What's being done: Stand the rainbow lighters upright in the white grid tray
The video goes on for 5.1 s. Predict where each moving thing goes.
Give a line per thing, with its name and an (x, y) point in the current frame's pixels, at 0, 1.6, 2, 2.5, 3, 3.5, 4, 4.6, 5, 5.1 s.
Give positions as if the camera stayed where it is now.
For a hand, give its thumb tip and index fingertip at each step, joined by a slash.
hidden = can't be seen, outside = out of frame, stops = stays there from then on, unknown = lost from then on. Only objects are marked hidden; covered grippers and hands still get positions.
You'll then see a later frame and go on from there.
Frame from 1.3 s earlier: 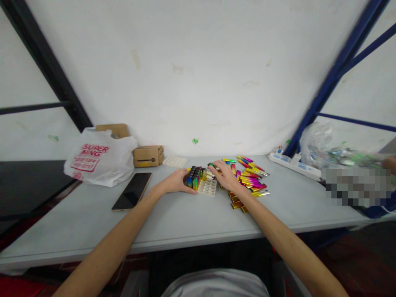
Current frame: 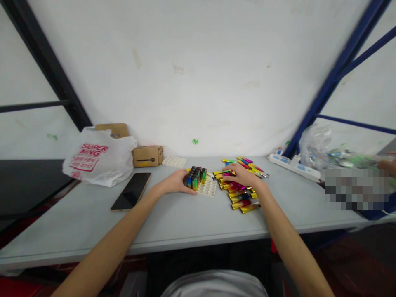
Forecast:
rainbow lighter with blue top: hidden (224, 165) (226, 167) (215, 168) (206, 177) (203, 176) stops
rainbow lighter with blue top: hidden hidden hidden hidden hidden hidden (231, 167) (224, 159) stops
right hand: (224, 177)/(222, 172) (216, 162)/(219, 170) (220, 165)/(225, 172) (211, 168)/(216, 174) (203, 177)/(210, 182) (201, 180)/(209, 184) (230, 164)/(229, 165) (222, 158)/(223, 161) (217, 154)/(217, 159) (217, 153)/(218, 163)

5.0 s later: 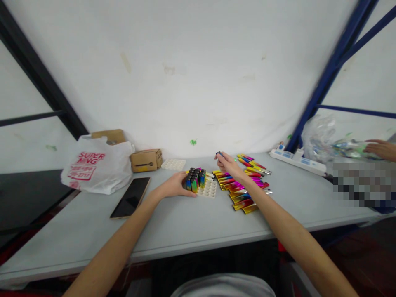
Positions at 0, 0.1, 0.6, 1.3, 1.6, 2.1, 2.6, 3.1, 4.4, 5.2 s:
rainbow lighter with blue top: (220, 157) (222, 158) (216, 167) (210, 176) (205, 182) (203, 179) (202, 182) (202, 182) (202, 182) hidden
green and gold rainbow lighter: (228, 160) (228, 160) (228, 160) (228, 160) (228, 160) (228, 160) (229, 159) (225, 156) (215, 171) (204, 186)
right hand: (215, 154)/(216, 159) (215, 153)/(217, 163) (214, 159)/(217, 170) (206, 171)/(212, 172) (203, 181)/(211, 181) (201, 184)/(207, 182) (231, 159)/(227, 156) (227, 157)/(224, 156) (212, 163)/(217, 173) (203, 180)/(210, 182)

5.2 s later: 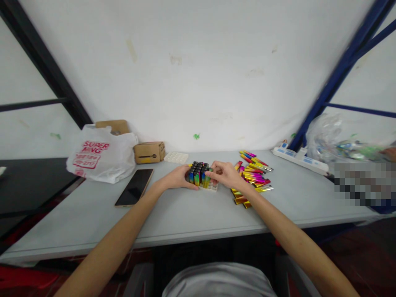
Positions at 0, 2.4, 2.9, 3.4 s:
pink and gold rainbow lighter: hidden (213, 165) (214, 150) (223, 155)
right hand: (205, 174)/(213, 176) (209, 165)/(210, 161) (215, 151)/(213, 152) (219, 148)/(219, 158)

